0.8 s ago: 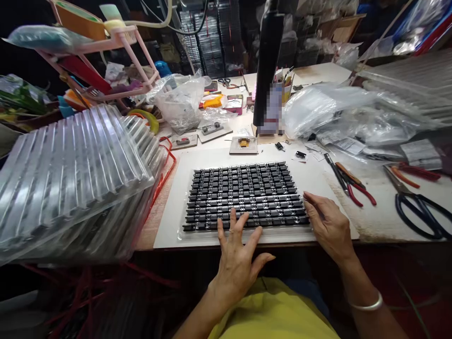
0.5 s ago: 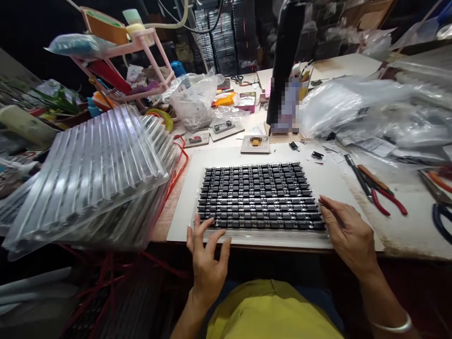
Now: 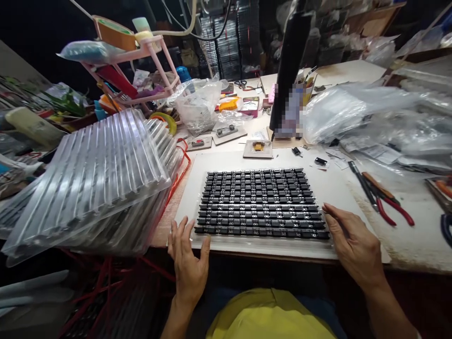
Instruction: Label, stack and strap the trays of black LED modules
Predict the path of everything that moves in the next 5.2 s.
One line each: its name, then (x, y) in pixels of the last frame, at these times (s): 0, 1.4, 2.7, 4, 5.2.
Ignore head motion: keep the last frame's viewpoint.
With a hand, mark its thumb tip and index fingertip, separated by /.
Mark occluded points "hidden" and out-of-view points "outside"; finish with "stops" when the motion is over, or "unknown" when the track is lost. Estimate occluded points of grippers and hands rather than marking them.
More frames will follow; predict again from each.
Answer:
clear tray of black LED modules: (258, 204) (267, 217) (256, 207) (430, 330) (422, 319)
clear ribbed plastic tray lid: (92, 177) (68, 170) (256, 204) (444, 336) (427, 319)
left hand: (208, 237)/(198, 220) (138, 192)/(136, 174) (208, 197)/(207, 185) (401, 325)/(376, 310) (389, 316)/(384, 336)

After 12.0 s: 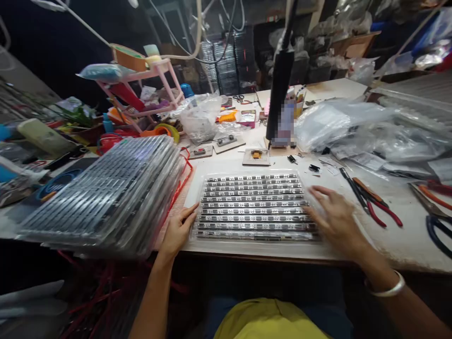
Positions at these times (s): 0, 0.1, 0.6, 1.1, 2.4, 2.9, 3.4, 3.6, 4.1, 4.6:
clear ribbed plastic tray lid: (254, 205) (257, 208) (265, 198) (154, 167) (170, 165) stops
left hand: (197, 213)/(199, 203) (197, 214)/(200, 204) (202, 215)/(203, 204) (122, 227)/(152, 225) (264, 235)/(267, 239) (281, 236)/(285, 236) (286, 233)/(290, 230) (256, 227)/(259, 221) (200, 218)/(195, 210) (200, 218)/(194, 208)
right hand: (306, 206)/(306, 191) (310, 203)/(311, 192) (326, 194)/(323, 177) (311, 221)/(300, 218) (283, 233)/(280, 237) (302, 231)/(300, 235) (315, 195)/(305, 197) (320, 194)/(306, 195) (322, 201)/(311, 197) (308, 195)/(304, 196)

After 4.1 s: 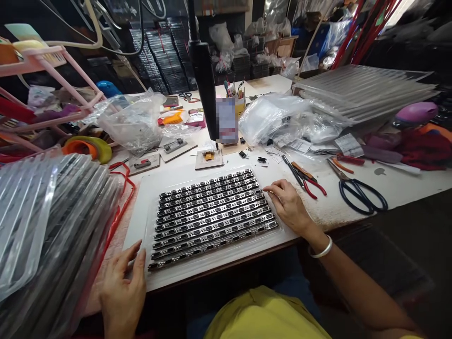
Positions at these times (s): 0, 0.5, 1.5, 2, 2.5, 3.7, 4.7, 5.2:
clear tray of black LED modules: (210, 218) (204, 217) (204, 217) (204, 217) (204, 217) (206, 218) (197, 223) (172, 241)
small black LED module: hidden (253, 188) (264, 181) (267, 183) (253, 190) hidden hidden hidden
right hand: (270, 193)/(261, 191) (259, 189)/(256, 191) (265, 178)/(265, 181) (274, 184)/(266, 188) (254, 190)/(252, 192) (271, 205)/(265, 197) (268, 208)/(269, 200) outside

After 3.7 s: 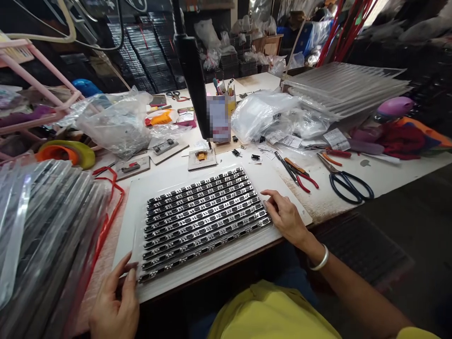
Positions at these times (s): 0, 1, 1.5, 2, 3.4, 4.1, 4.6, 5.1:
clear tray of black LED modules: (203, 220) (194, 226) (168, 248) (172, 251) (203, 225) (202, 220) (232, 270) (204, 208)
clear ribbed plastic tray lid: (14, 226) (14, 226) (14, 226) (14, 226) (205, 216) (204, 215) (232, 264) (208, 201)
left hand: (134, 268)/(128, 254) (126, 282)/(129, 263) (130, 280)/(129, 262) (128, 275)/(121, 261) (133, 257)/(129, 240) (148, 246)/(142, 227) (144, 315)/(150, 289) (93, 237)/(114, 237)
right hand: (267, 202)/(261, 194) (264, 205)/(264, 197) outside outside (258, 192)/(254, 182) (253, 187)/(242, 181) (298, 232)/(278, 216) (274, 173)/(279, 178)

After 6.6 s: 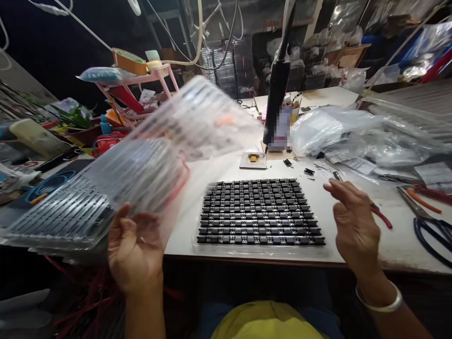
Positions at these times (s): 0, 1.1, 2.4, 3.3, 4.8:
clear ribbed plastic tray lid: (166, 155) (138, 170) stops
left hand: (134, 218)/(126, 206) (213, 185)/(216, 176) (208, 205)/(200, 189) (216, 242)/(203, 210) (212, 247)/(195, 217)
right hand: (338, 205)/(332, 181) (315, 210)/(311, 200) (319, 208)/(312, 200) (321, 222)/(314, 210) (309, 252)/(320, 216)

